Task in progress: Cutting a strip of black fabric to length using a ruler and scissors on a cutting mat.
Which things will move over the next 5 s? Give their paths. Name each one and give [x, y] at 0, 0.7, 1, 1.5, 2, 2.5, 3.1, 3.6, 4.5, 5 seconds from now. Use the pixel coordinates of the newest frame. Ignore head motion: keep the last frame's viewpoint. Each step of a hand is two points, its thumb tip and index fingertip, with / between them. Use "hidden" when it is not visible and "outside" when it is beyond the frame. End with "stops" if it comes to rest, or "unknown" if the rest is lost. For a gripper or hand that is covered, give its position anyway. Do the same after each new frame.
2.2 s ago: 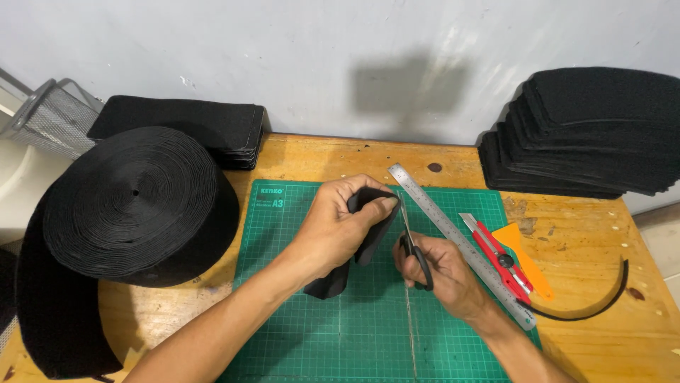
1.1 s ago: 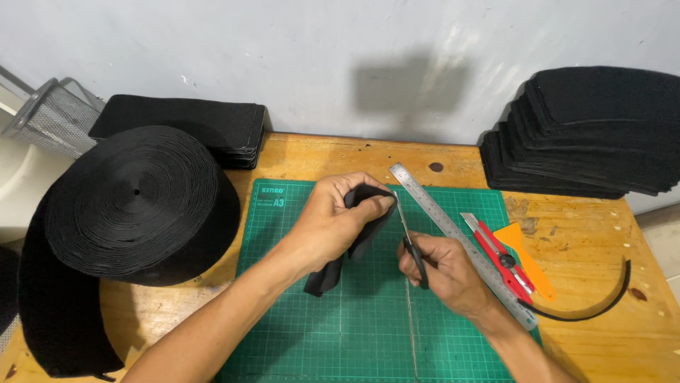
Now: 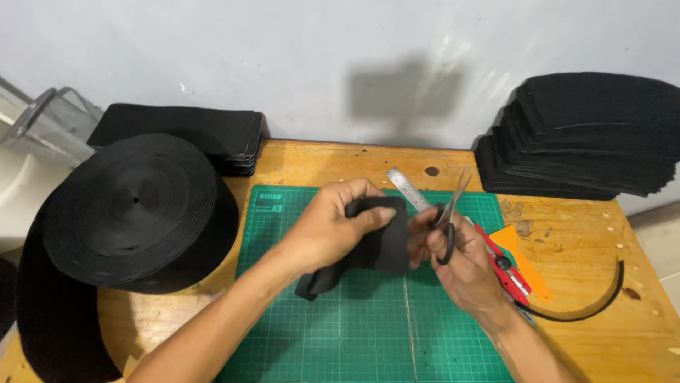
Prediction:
black-handled scissors: [448, 216] [447, 213] [423, 235] [413, 239] [413, 242] [413, 242] [411, 242] stops
left hand: [390, 212]/[381, 214] [395, 210]/[395, 213] [388, 198]/[390, 202] [386, 199]/[386, 206] [388, 200]/[386, 207] [395, 199]/[387, 207] [392, 202]/[396, 207] [391, 203]/[388, 214] stops
right hand: [433, 236]/[421, 220] [426, 230]/[438, 212] [411, 244]/[414, 258] [404, 245]/[417, 272] [408, 256]/[416, 272] [404, 256]/[405, 271] [405, 257]/[417, 275] [397, 259]/[405, 273] [406, 256]/[409, 276] [399, 258]/[416, 280]

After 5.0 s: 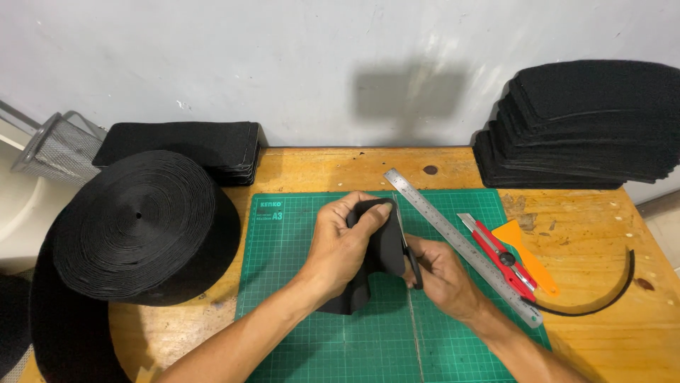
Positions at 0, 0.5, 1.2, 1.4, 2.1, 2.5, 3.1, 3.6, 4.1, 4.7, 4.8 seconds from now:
black fabric strip: [375, 251] [372, 249] [363, 249] [362, 248] [377, 284] [363, 246] [343, 234] [338, 228] [358, 254] [367, 257] [367, 257]
black-handled scissors: [406, 246] [409, 240] [411, 242] [409, 244] [421, 221] [445, 206] [391, 245] [404, 240] stops
left hand: [386, 205]/[385, 216] [385, 203]/[383, 214] [382, 211]/[388, 209] [385, 214]/[391, 214] [407, 267]/[395, 245] [334, 233]/[330, 222] [326, 162]/[300, 158] [339, 175]/[332, 157] [378, 200]/[375, 192] [381, 203]/[376, 198] [381, 204]/[376, 198]
right hand: [398, 260]/[416, 281] [403, 254]/[410, 275] [396, 255]/[415, 276] [393, 263]/[411, 280] [403, 247]/[412, 217] [426, 227]/[443, 205] [381, 273]/[392, 254] [397, 264]/[400, 261] [405, 259]/[421, 278] [401, 260]/[420, 275] [398, 261]/[420, 275]

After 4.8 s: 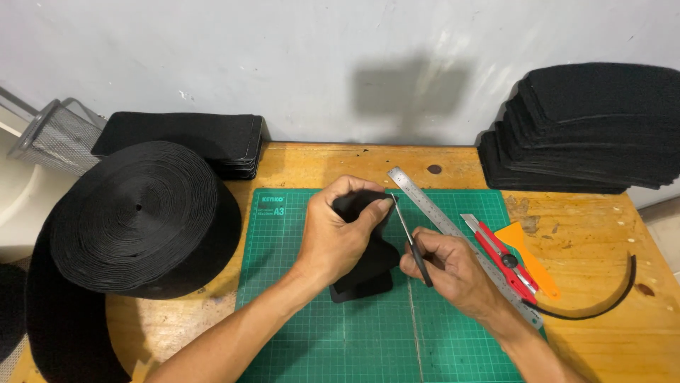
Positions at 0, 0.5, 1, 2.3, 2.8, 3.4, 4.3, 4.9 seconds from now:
black fabric strip: [371, 255] [372, 256] [378, 264] [380, 273] [376, 269] [370, 268] [362, 266] [356, 266]
left hand: [386, 202]/[381, 195] [387, 202]/[382, 196] [395, 212]/[390, 206] [401, 214]/[396, 206] [399, 214]/[395, 208] [397, 215]/[390, 203] [393, 214]/[381, 196] [390, 217]/[378, 200]
right hand: [401, 259]/[424, 274] [400, 258]/[418, 273] [402, 263]/[411, 272] [403, 266]/[400, 270] [403, 266]/[406, 277] [402, 267]/[407, 282] [400, 266]/[407, 280] [400, 272]/[410, 286]

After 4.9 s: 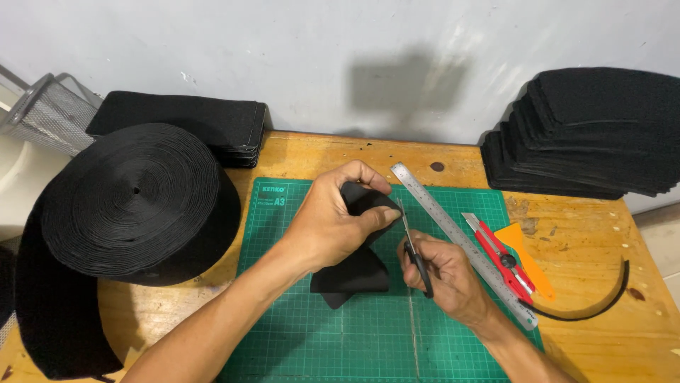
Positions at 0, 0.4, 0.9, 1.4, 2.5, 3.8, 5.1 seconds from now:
black fabric strip: [360, 261] [357, 262] [355, 263] [359, 264] [357, 264] [345, 264] [368, 244]
black-handled scissors: [412, 249] [411, 249] [411, 251] [411, 250] [411, 252] [408, 253] [427, 232]
left hand: [397, 213]/[385, 195] [394, 214]/[383, 196] [395, 217]/[381, 201] [396, 216]/[383, 198] [394, 219]/[383, 203] [388, 222]/[377, 203] [385, 190]/[385, 180]
right hand: [406, 268]/[413, 282] [405, 267]/[412, 281] [403, 273]/[408, 282] [403, 268]/[408, 279] [401, 276]/[413, 283] [397, 275]/[413, 286] [416, 248]/[417, 265]

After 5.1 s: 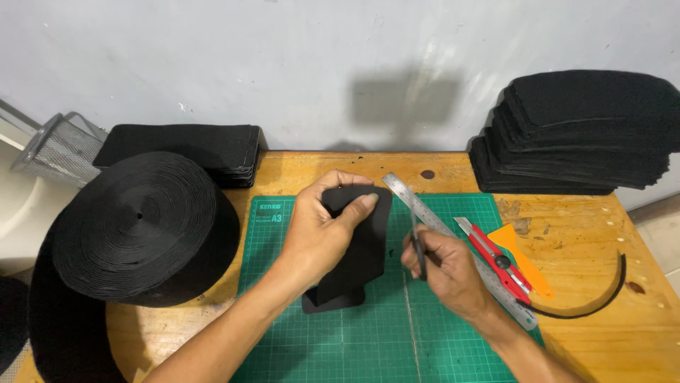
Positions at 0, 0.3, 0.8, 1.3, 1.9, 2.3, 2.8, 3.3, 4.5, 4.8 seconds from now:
black fabric strip: [359, 252] [360, 244] [368, 250] [374, 269] [376, 272] [375, 272] [371, 271] [363, 261] [354, 260] [352, 261]
black-handled scissors: [416, 237] [432, 224] [411, 247] [411, 256] [410, 256] [408, 258] [405, 255] [411, 249] [403, 250] [403, 249]
left hand: [371, 199]/[371, 191] [370, 194]/[369, 185] [382, 205]/[376, 189] [394, 214]/[371, 216] [394, 215]/[362, 226] [392, 214]/[361, 224] [389, 211]/[358, 219] [386, 212]/[356, 198] [380, 214]/[347, 194] [378, 212]/[346, 195]
right hand: [407, 254]/[409, 270] [419, 241]/[418, 259] [397, 259]/[407, 271] [403, 268]/[390, 264] [402, 271]/[379, 259] [398, 271]/[385, 269] [392, 264]/[405, 280] [402, 262]/[408, 275] [393, 270]/[408, 286] [392, 268]/[407, 281]

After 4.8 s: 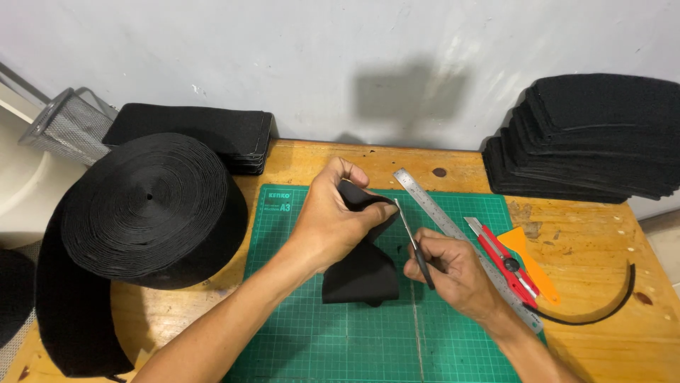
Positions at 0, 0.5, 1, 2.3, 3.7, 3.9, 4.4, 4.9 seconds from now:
black fabric strip: [364, 255] [364, 256] [363, 257] [369, 225] [394, 273] [381, 258] [382, 259] [395, 259]
black-handled scissors: [415, 246] [414, 246] [413, 247] [491, 196] [493, 211] [527, 185] [508, 189] [444, 215]
left hand: [394, 207]/[361, 188] [393, 208]/[363, 189] [395, 208]/[363, 189] [374, 175]/[358, 161] [412, 221]/[394, 214] [403, 195]/[382, 191] [404, 195]/[387, 186] [396, 188]/[379, 186]
right hand: [403, 264]/[417, 278] [404, 265]/[415, 282] [404, 264]/[416, 282] [479, 204]/[458, 229] [466, 210]/[489, 197] [496, 194]/[516, 187] [482, 196]/[495, 195] [433, 222]/[425, 239]

